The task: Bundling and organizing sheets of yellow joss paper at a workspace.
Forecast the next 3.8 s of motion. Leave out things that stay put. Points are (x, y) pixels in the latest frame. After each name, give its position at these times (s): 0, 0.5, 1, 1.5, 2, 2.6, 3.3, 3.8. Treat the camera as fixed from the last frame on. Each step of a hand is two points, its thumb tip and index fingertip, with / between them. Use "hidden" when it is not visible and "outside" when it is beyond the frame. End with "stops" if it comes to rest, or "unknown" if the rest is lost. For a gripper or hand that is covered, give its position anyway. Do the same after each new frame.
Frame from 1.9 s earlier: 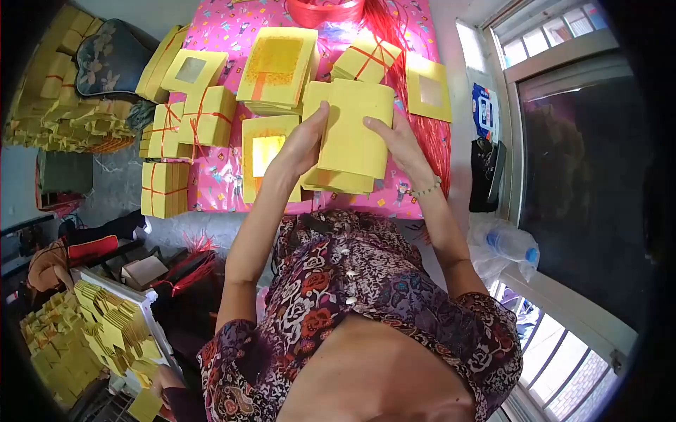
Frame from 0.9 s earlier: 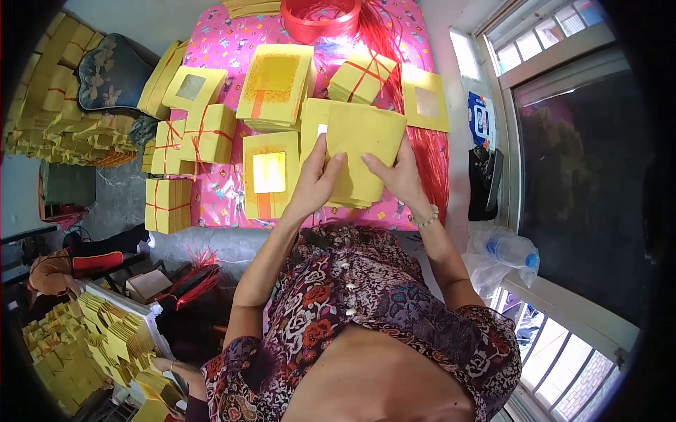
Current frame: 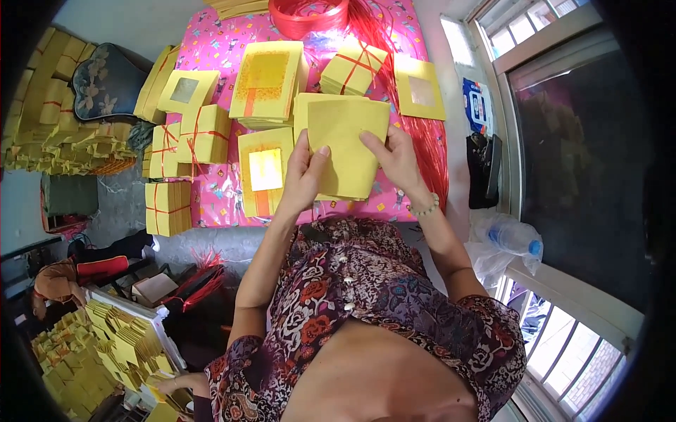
sheaf of yellow joss paper: (345, 147) (342, 156) (343, 164) (342, 164) (329, 152) (365, 172) (403, 165) (392, 168)
left hand: (326, 146)/(327, 125) (324, 151)/(327, 133) (324, 157)/(328, 141) (323, 156)/(326, 141) (311, 149)/(312, 136) (345, 163)/(350, 148) (318, 172)/(315, 162) (313, 200)/(316, 178)
right hand: (362, 140)/(360, 122) (372, 125)/(362, 123) (361, 158)/(357, 161) (356, 177)/(354, 181) (355, 191)/(355, 197) (383, 171)/(375, 164) (415, 177)/(412, 176) (403, 180)/(400, 180)

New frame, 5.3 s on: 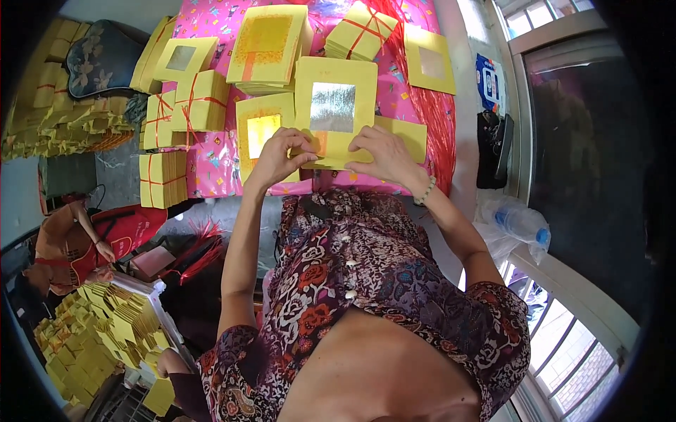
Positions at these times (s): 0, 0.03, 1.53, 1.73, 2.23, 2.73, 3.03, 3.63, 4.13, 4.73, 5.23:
sheaf of yellow joss paper: (334, 111) (334, 111) (330, 107) (331, 106) (332, 107) (333, 107) (333, 106) (336, 97) (325, 107) (340, 112) (338, 109)
left hand: (314, 158)/(309, 151) (314, 158)/(310, 150) (312, 154)/(310, 150) (312, 154)/(310, 150) (312, 154)/(309, 151) (312, 154)/(307, 151) (312, 153)/(307, 152) (316, 144)/(323, 131) (295, 126)/(294, 111) (298, 120)/(282, 100) (301, 117)/(284, 101)
right hand: (352, 162)/(358, 153) (351, 163)/(358, 152) (351, 149)/(356, 147) (351, 149)/(357, 148) (351, 152)/(358, 150) (350, 169)/(354, 145) (351, 162)/(357, 145) (356, 146)/(357, 132) (396, 66)/(382, 53) (389, 93)/(382, 81) (382, 100)/(388, 79)

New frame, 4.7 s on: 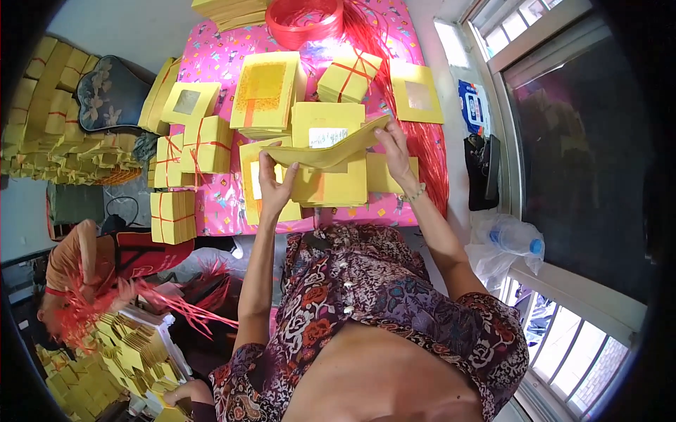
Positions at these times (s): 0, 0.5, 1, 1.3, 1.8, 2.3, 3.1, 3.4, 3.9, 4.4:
sheaf of yellow joss paper: (328, 155) (326, 153) (323, 154) (324, 155) (326, 149) (347, 159) (333, 152) (343, 147) (349, 143) (353, 145)
left hand: (296, 162)/(281, 145) (298, 160)/(282, 146) (297, 161)/(283, 151) (297, 162)/(283, 152) (292, 157)/(283, 149) (338, 160)/(333, 136) (327, 156)/(319, 143) (326, 145)/(317, 129) (317, 134)/(327, 122) (321, 143)/(331, 126)
right hand: (376, 131)/(370, 121) (370, 139)/(375, 118) (378, 110)/(373, 118) (385, 106)/(373, 119) (388, 115)/(371, 113) (345, 133)/(329, 135) (371, 123)/(352, 121) (353, 140)/(353, 120) (364, 134)/(358, 120) (368, 135)/(362, 118)

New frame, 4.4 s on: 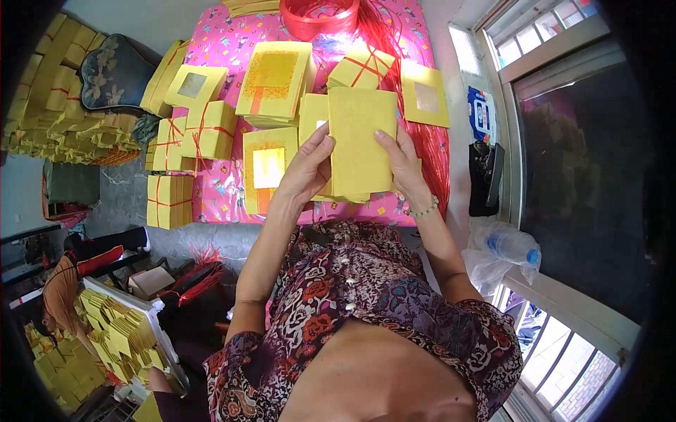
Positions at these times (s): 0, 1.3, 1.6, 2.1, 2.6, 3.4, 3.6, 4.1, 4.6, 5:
sheaf of yellow joss paper: (362, 141) (357, 146) (357, 145) (353, 130) (356, 125) (346, 147) (347, 146) (355, 143) (354, 158) (343, 156)
left hand: (331, 136)/(341, 120) (342, 153)/(338, 142) (342, 151)/(340, 140) (342, 114)/(344, 107) (346, 116)/(344, 105) (343, 146)/(335, 127) (342, 147)/(336, 130) (343, 143)/(337, 125) (340, 148)/(335, 128) (332, 145)/(328, 126)
right hand: (378, 132)/(373, 115) (359, 159)/(367, 135) (359, 157)/(366, 134) (357, 125)/(361, 108) (359, 125)/(365, 104) (354, 137)/(341, 119) (354, 135)/(341, 117) (369, 143)/(375, 116) (371, 138)/(365, 131) (371, 145)/(364, 142)

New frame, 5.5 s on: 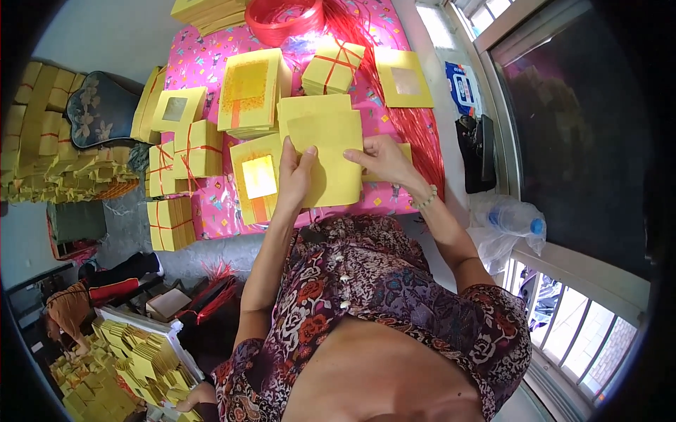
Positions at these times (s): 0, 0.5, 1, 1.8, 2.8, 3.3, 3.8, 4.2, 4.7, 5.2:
sheaf of yellow joss paper: (326, 158) (326, 149) (322, 141) (327, 127) (344, 148) (378, 165) (402, 160) (389, 163) (383, 160) (373, 161)
left hand: (313, 146)/(307, 129) (307, 140)/(300, 122) (308, 130)/(310, 122) (314, 123)/(307, 111) (322, 137)/(316, 121) (359, 145)/(354, 128) (315, 138)/(315, 126) (295, 169)/(298, 163) (310, 201)/(306, 179) (305, 200)/(302, 183)
right hand: (349, 156)/(345, 155) (345, 164)/(347, 168) (352, 154)/(350, 162) (361, 152)/(361, 156) (362, 171)/(357, 172) (396, 148)/(396, 130) (422, 165)/(423, 162) (409, 170)/(410, 168) (407, 160)/(415, 153) (346, 195)/(345, 178)

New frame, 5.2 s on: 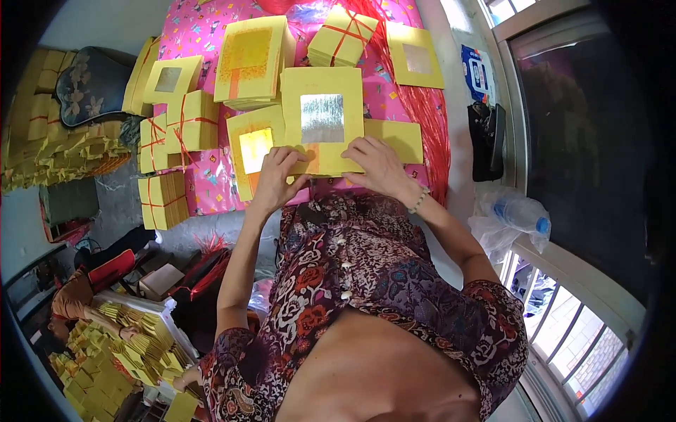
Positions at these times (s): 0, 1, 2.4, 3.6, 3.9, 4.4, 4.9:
sheaf of yellow joss paper: (323, 120) (322, 119) (321, 120) (307, 112) (314, 105) (323, 120) (325, 115)
left hand: (306, 177)/(304, 159) (309, 175)/(302, 154) (307, 169)/(303, 155) (275, 131)/(271, 114) (274, 122)/(269, 107) (306, 128)/(268, 106) (312, 124)/(269, 107)
right hand: (350, 174)/(350, 156) (343, 156)/(348, 156) (343, 165)/(351, 152) (381, 56)/(359, 50) (383, 71)/(369, 71) (361, 109)/(374, 80) (358, 107)/(382, 77)

